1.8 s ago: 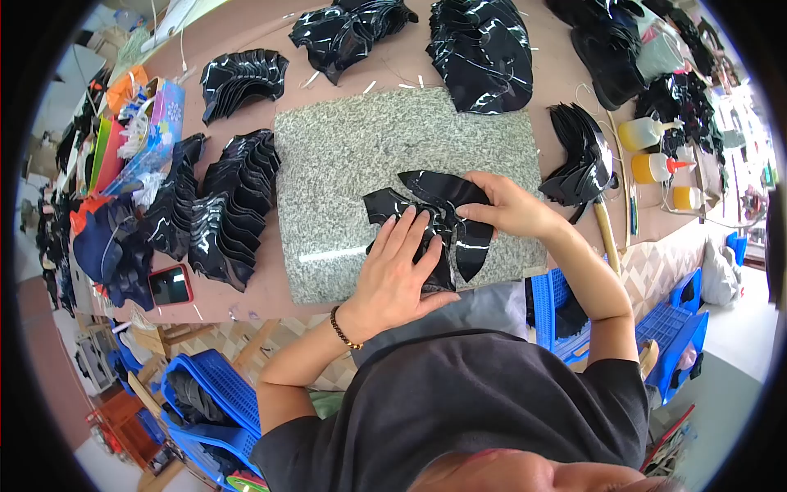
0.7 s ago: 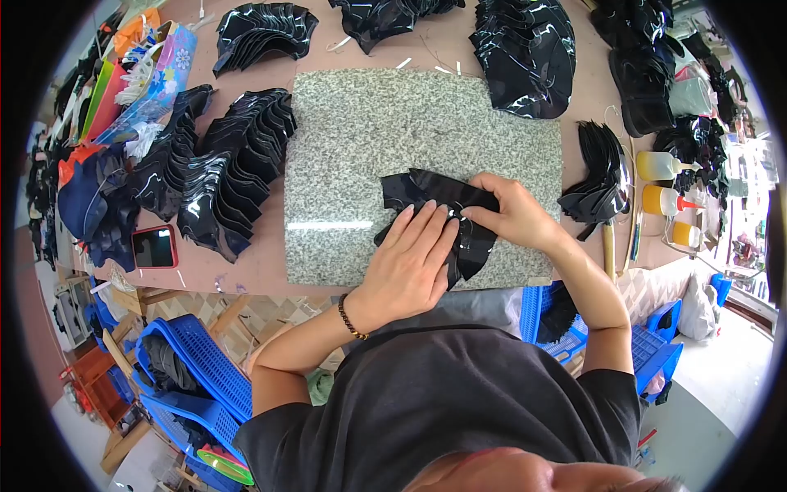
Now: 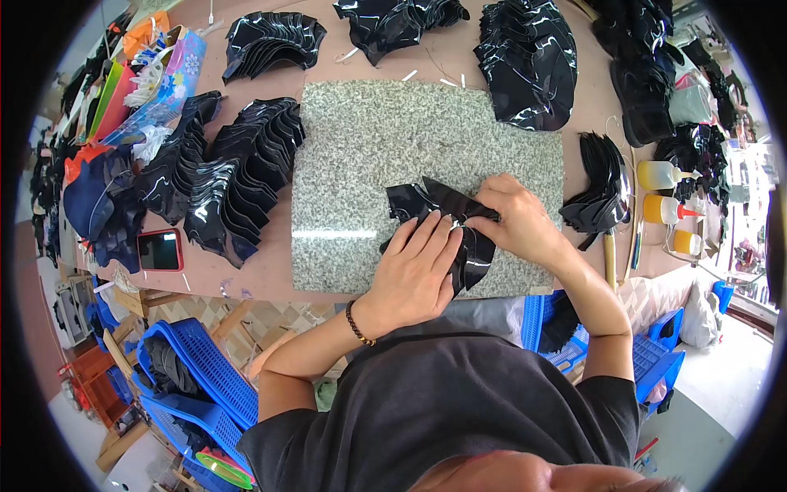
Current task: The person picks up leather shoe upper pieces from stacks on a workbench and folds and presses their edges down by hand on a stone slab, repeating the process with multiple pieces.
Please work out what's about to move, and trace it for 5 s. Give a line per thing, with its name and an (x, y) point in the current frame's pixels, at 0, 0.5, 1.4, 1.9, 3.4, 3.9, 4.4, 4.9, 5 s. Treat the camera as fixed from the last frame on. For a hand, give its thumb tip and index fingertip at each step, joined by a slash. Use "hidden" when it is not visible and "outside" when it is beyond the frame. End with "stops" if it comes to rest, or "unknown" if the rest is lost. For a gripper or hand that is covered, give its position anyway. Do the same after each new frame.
black glossy leather vamp piece: (421, 226) (422, 224) (417, 225) (420, 221) (441, 229) (437, 235) (434, 236) (436, 237) (439, 242)
black crescent leather toe piece: (477, 216) (478, 212) (475, 222) (478, 221) (498, 214) (496, 215) (496, 217) (494, 222) (496, 224)
left hand: (447, 276)/(459, 231) (446, 277)/(459, 232) (446, 279)/(457, 231) (454, 281)/(458, 232) (446, 280)/(451, 265) (437, 303)/(451, 273) (438, 299)/(452, 271) (439, 299)/(455, 272) (444, 308)/(460, 277)
right hand: (475, 223)/(479, 205) (475, 217)/(465, 188) (440, 197)/(425, 180) (447, 213)/(420, 190) (485, 265)/(481, 250) (483, 275)/(475, 257) (480, 289)/(470, 258) (447, 311)/(461, 267) (442, 322)/(451, 281)

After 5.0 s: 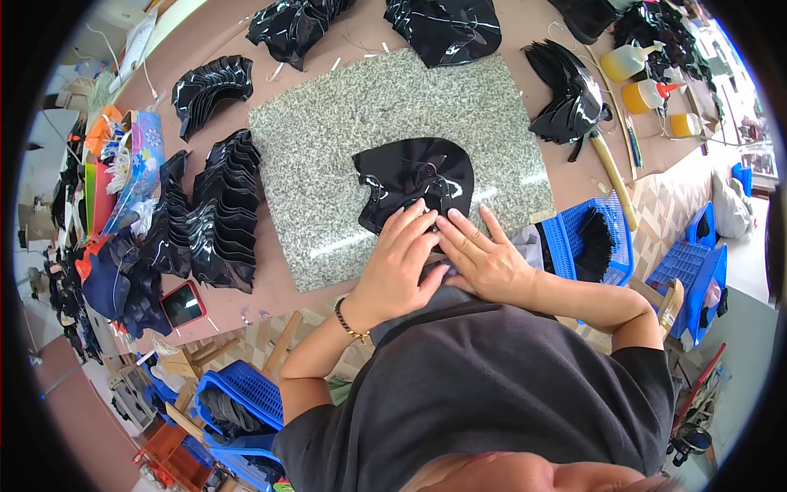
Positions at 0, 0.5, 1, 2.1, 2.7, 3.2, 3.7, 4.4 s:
black glossy leather vamp piece: (398, 197) (407, 219) (401, 172) (444, 155) (466, 58) (440, 25) stops
black crescent leather toe piece: (451, 160) (443, 161) (416, 176) (462, 203) (488, 14) (476, 39) stops
black glossy leather vamp piece: hidden hidden hidden hidden (186, 76) (207, 77) (280, 48) (438, 171)
left hand: (442, 265)/(443, 227) (424, 175)/(407, 152) (398, 188)/(407, 167) (442, 204)/(471, 185) (330, 87)/(310, 72) (211, 107)/(207, 106) (266, 81)/(261, 61) (408, 217)/(437, 183)
right hand: (450, 281)/(441, 236) (462, 230)/(477, 186) (428, 193)/(422, 169) (496, 198)/(488, 176) (493, 55)/(491, 63) (510, 84)/(499, 78) (486, 79)/(474, 66) (592, 90)/(608, 61)

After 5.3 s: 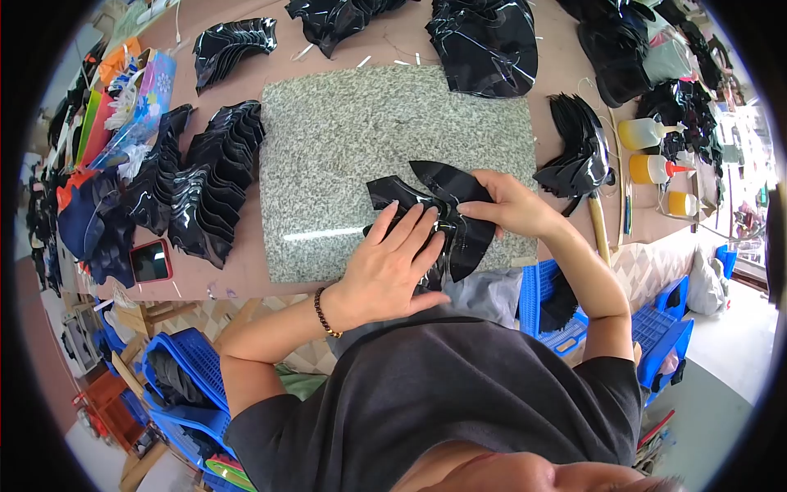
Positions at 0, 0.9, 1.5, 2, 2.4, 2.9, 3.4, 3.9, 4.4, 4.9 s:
left hand: (440, 290)/(438, 238) (431, 262)/(440, 223) stops
right hand: (460, 209)/(455, 198) (451, 211)/(452, 201) (454, 212)/(463, 193) (448, 202)/(434, 174) (433, 189)/(418, 169) (423, 179)/(417, 169) (413, 176)/(409, 171) (415, 177)/(411, 178) (409, 178)/(403, 172) (407, 178)/(401, 172)

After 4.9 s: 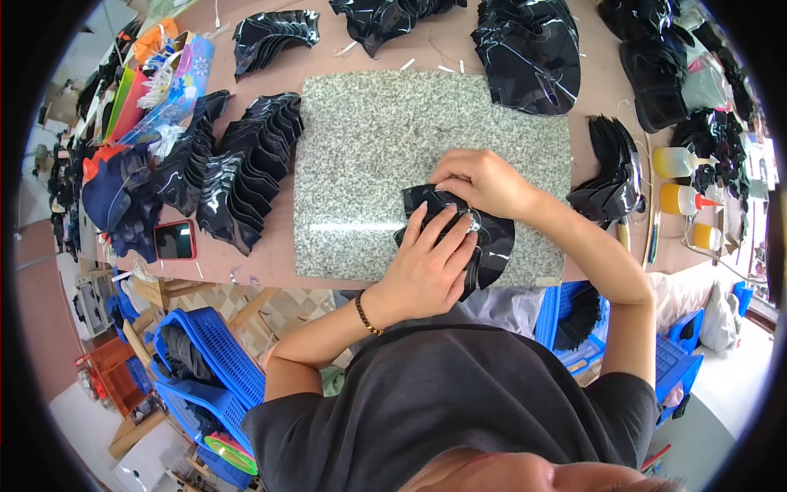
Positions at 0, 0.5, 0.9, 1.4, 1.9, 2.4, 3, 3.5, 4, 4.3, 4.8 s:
black glossy leather vamp piece: (440, 224) (438, 247) (445, 254) (445, 254) (436, 250) (425, 212) (425, 207) stops
black crescent leather toe piece: (494, 224) (489, 229) (486, 230) (484, 228) (479, 227) (460, 170) (463, 170) (466, 169) stops
left hand: (459, 275)/(472, 238) (438, 223)/(402, 176) (440, 212)/(430, 176) (442, 208)/(443, 189) (434, 193)/(427, 182) (443, 247)/(444, 208) (447, 269)/(454, 221) (441, 269)/(452, 234) (439, 269)/(451, 244) (446, 269)/(456, 246) (438, 277)/(443, 258)
right hand: (443, 187)/(438, 180) (448, 192)/(445, 182) (466, 201)/(463, 191) (465, 201)/(462, 193) (463, 198)/(460, 184) (502, 233)/(479, 214) (487, 227)/(473, 212) (491, 234)/(473, 215) (492, 249)/(477, 227) (491, 258)/(477, 231) (483, 282)/(475, 247)

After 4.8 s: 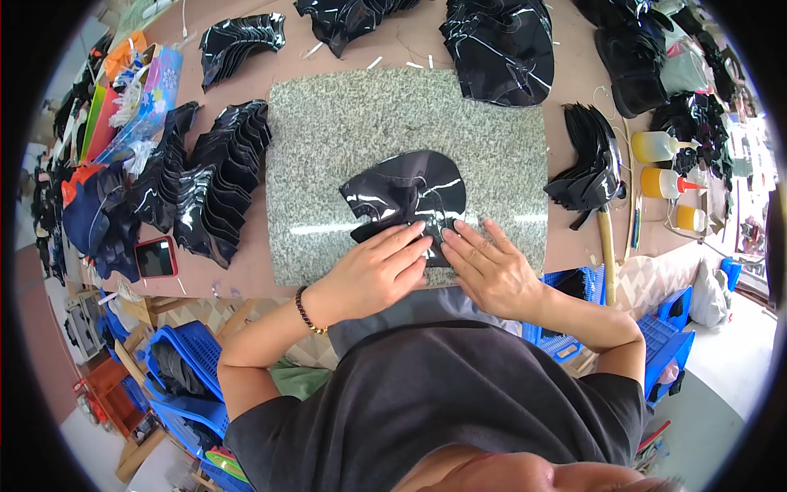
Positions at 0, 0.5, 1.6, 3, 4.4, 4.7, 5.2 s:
black glossy leather vamp piece: (393, 207) (408, 236) (430, 183) (476, 207) (498, 50) stops
black crescent leather toe piece: (443, 171) (429, 170) (443, 263) (492, 287) (514, 94) (526, 77) (526, 77)
left hand: (417, 278)/(420, 259) (420, 186)/(399, 171) (388, 232)/(410, 218) (427, 260)/(454, 240) (367, 243)/(365, 236) (378, 215)/(376, 203) (234, 76)/(230, 42)
right hand: (463, 280)/(452, 246) (446, 229)/(444, 184) (465, 239)/(451, 210) (486, 250)/(492, 238) (477, 128)/(503, 81) (481, 92)/(511, 54) (489, 151)/(501, 115)

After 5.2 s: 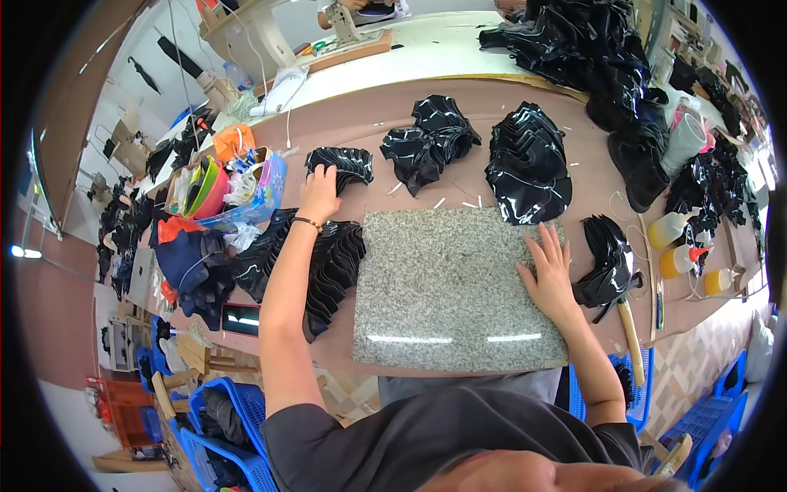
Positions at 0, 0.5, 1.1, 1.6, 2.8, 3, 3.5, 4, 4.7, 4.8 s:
stack of black leather vamp pieces: (341, 166) (352, 153) (432, 238) (429, 230) stops
black glossy leather vamp piece: hidden hidden (415, 228) (404, 221) (383, 262) (418, 304) (476, 321) (479, 327) (485, 335) (480, 335)
black crescent leather toe piece: hidden hidden hidden hidden (615, 250) (620, 249) (631, 243) (620, 245) (632, 246) (633, 249)
left hand: (335, 198)/(332, 169) (341, 176)/(334, 164) (412, 259)/(402, 229) (398, 223)/(376, 193) (375, 260)/(401, 246) (407, 300)/(420, 290) (474, 379)/(481, 330) (471, 359)/(492, 336) (472, 362)/(495, 340) (473, 365)/(495, 342)
right hand: (520, 268)/(528, 239) (536, 294)/(539, 275) (505, 308)/(503, 289) (468, 283)/(465, 248) (619, 262)/(633, 246) (618, 264)/(638, 244) (625, 260)/(643, 240) (621, 259)/(634, 244) (626, 263)/(637, 251) (632, 258)/(643, 250)

